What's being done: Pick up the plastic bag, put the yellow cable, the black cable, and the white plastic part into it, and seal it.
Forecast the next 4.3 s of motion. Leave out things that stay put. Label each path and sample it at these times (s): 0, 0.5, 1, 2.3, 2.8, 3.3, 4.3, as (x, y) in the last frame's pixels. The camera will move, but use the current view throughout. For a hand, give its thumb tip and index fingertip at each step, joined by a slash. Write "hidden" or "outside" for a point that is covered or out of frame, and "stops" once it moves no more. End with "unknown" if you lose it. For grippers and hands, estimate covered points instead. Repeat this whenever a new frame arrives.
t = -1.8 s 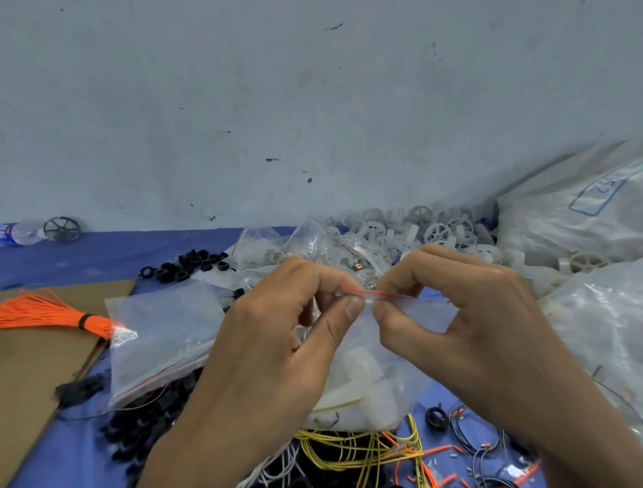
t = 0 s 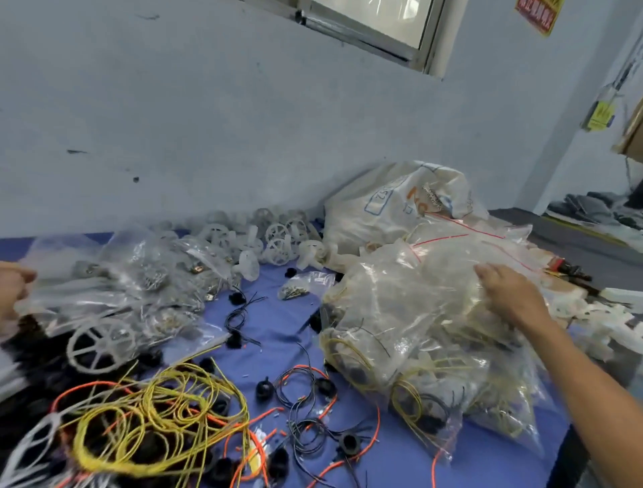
clear zip bag with red strip: outside outside hidden (88, 320) (59, 310) (25, 299) (63, 329)
coiled yellow cable: hidden hidden hidden hidden hidden (109, 408) (130, 369)

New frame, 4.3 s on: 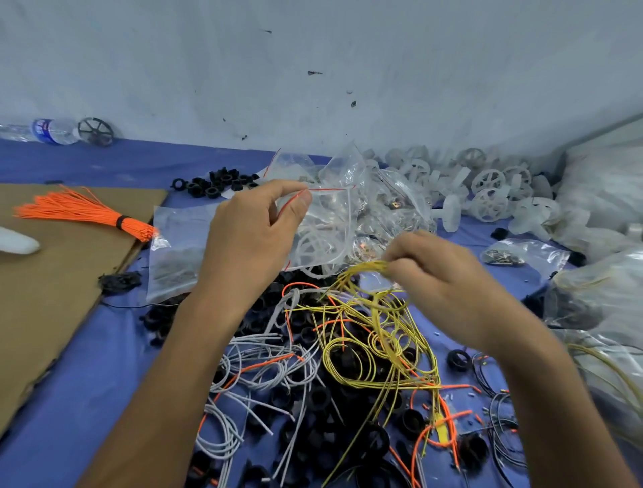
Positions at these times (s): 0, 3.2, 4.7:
clear zip bag with red strip: (313, 229) (360, 256) (365, 249)
coiled yellow cable: (364, 287) (364, 297) (349, 295)
coiled white cable: (256, 367) (452, 256) (365, 265)
left hand: (304, 192)/(308, 187) (349, 199)/(357, 196) (331, 159)/(355, 169)
right hand: (394, 264)/(388, 276) (409, 275)/(395, 274) (446, 294)/(450, 299)

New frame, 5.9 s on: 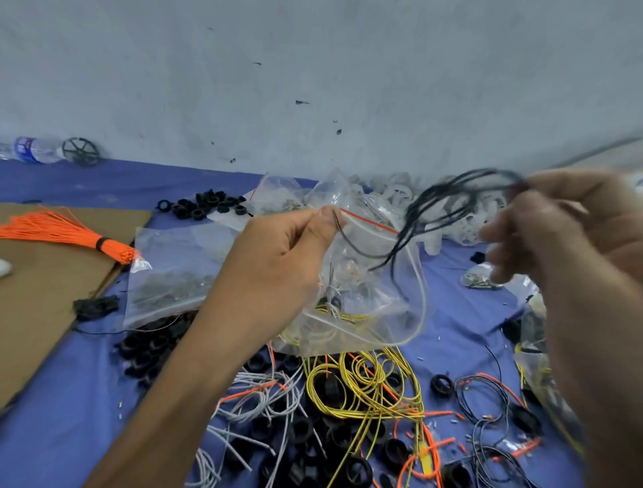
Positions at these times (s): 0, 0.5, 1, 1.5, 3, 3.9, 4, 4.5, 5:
clear zip bag with red strip: hidden (347, 286) (345, 270) (332, 268) (306, 158) (333, 244) (334, 242) (332, 242) (346, 242)
coiled yellow cable: hidden (316, 325) (306, 327) (283, 331) (292, 245) hidden hidden hidden hidden
coiled black cable: hidden (366, 331) (351, 305) (317, 316) (318, 207) hidden hidden hidden hidden
black plastic ring: (411, 320) (411, 320) (411, 320) (407, 317) (291, 231) hidden hidden hidden hidden
white plastic spoked wheel: hidden hidden hidden hidden (333, 275) (309, 286) (314, 285) (414, 226) (354, 245)

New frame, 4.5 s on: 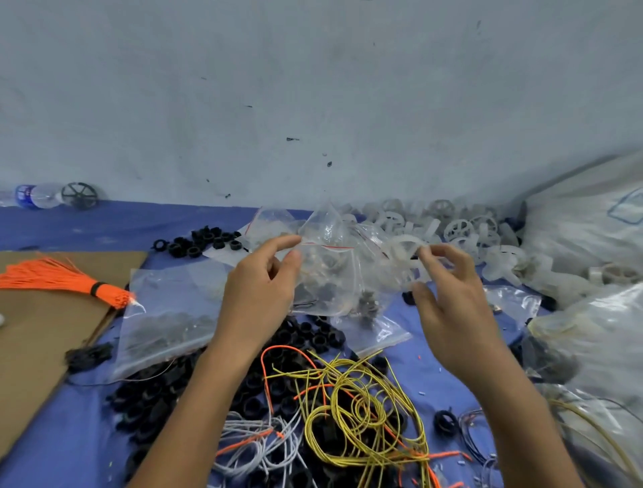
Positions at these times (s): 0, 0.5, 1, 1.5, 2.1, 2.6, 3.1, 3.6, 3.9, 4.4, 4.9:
clear zip bag with red strip: (323, 280) (337, 280) (324, 292) (327, 288) (321, 287) (329, 289) (333, 293) (322, 301) (322, 301) (320, 296) (318, 302)
white plastic spoked wheel: (404, 260) (345, 282) (316, 286) (310, 290) (303, 293) (308, 297) hidden hidden hidden hidden hidden
white plastic spoked wheel: (504, 264) (504, 264) (504, 264) (504, 264) (504, 260) (464, 242) (349, 291) (313, 314) (311, 311) (307, 306) (301, 309)
left hand: (295, 251)/(302, 239) (305, 249)/(310, 239) (307, 254)/(314, 243) (304, 248)/(312, 241) (296, 248)/(306, 238) (306, 252)/(316, 243) (308, 253)/(316, 242) (311, 258)/(318, 244) (308, 254)/(317, 243) (299, 247)/(307, 244) (298, 248)/(306, 243)
right hand: (416, 284)/(421, 248) (373, 290)/(363, 266) (355, 293)/(343, 261) (429, 263)/(421, 242) (488, 280)/(490, 273) (471, 231)/(461, 230) (380, 278)/(357, 277) (348, 294)/(330, 249) (357, 301)/(325, 293) (382, 261)/(371, 243) (372, 285)/(367, 294)

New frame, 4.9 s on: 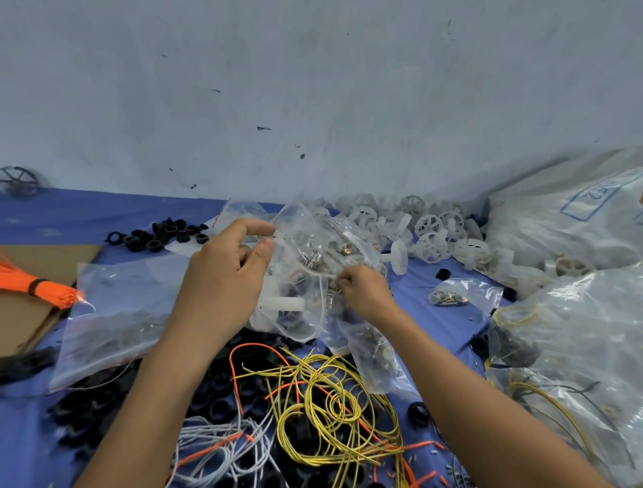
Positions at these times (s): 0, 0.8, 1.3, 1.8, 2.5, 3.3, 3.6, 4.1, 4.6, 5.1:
clear zip bag with red strip: (291, 297) (278, 287) (298, 276) (316, 308) (329, 301) (335, 359) (373, 437) outside outside outside
coiled yellow cable: hidden hidden (253, 329) (271, 389) (304, 379) (313, 435) outside outside outside outside
coiled black cable: hidden hidden hidden hidden (336, 365) (313, 426) outside outside outside outside
white plastic spoked wheel: (273, 304) (285, 304) (294, 304) (298, 343) (322, 344) (337, 409) outside outside hidden outside
small bag of metal hardware: (337, 292) (288, 285) (295, 261) (329, 285) (323, 309) (333, 352) (362, 400) outside outside outside
left hand: (270, 239)/(278, 234) (283, 240)/(295, 234) (281, 223)/(288, 196) (286, 229)/(290, 220) (293, 266)/(288, 256) (266, 282)/(264, 280) (252, 282)/(254, 289) (239, 397)/(239, 377) (280, 403)/(277, 398) (237, 411)/(239, 400)
right hand: (346, 279)/(341, 288) (298, 295)/(281, 267) (349, 255)/(344, 222) (402, 227)/(377, 248) (420, 216)/(381, 230) (410, 320)/(422, 340) (457, 293)/(461, 324) (451, 381)/(458, 407) (284, 421)/(295, 394) (384, 398)/(404, 390)

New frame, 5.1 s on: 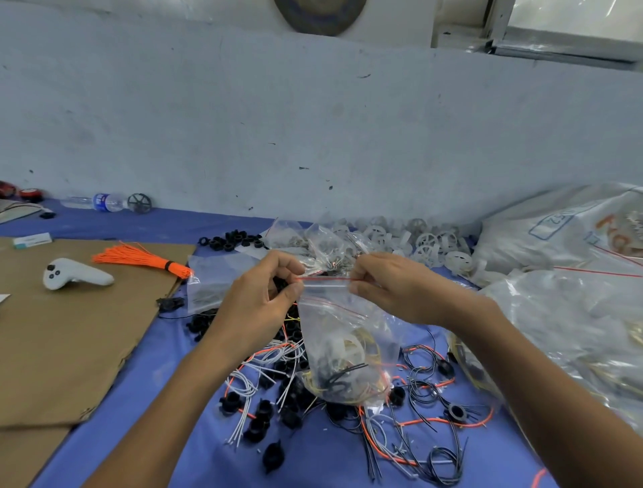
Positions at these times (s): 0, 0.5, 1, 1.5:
clear zip bag with red strip: (347, 342) (358, 338) (456, 305) (547, 385)
coiled yellow cable: (344, 385) (351, 382) (434, 360) hidden
coiled black cable: (344, 377) (353, 374) (440, 354) (524, 423)
white plastic spoked wheel: (340, 354) (350, 354) (444, 332) (535, 404)
small bag of metal hardware: (340, 324) (351, 324) (444, 292) hidden
left hand: (300, 284)/(302, 273) (307, 281)/(310, 272) (400, 226)/(402, 216) (417, 322)/(429, 305)
right hand: (350, 284)/(359, 284) (421, 288)/(432, 292) (561, 248)/(564, 262) (546, 400)/(567, 364)

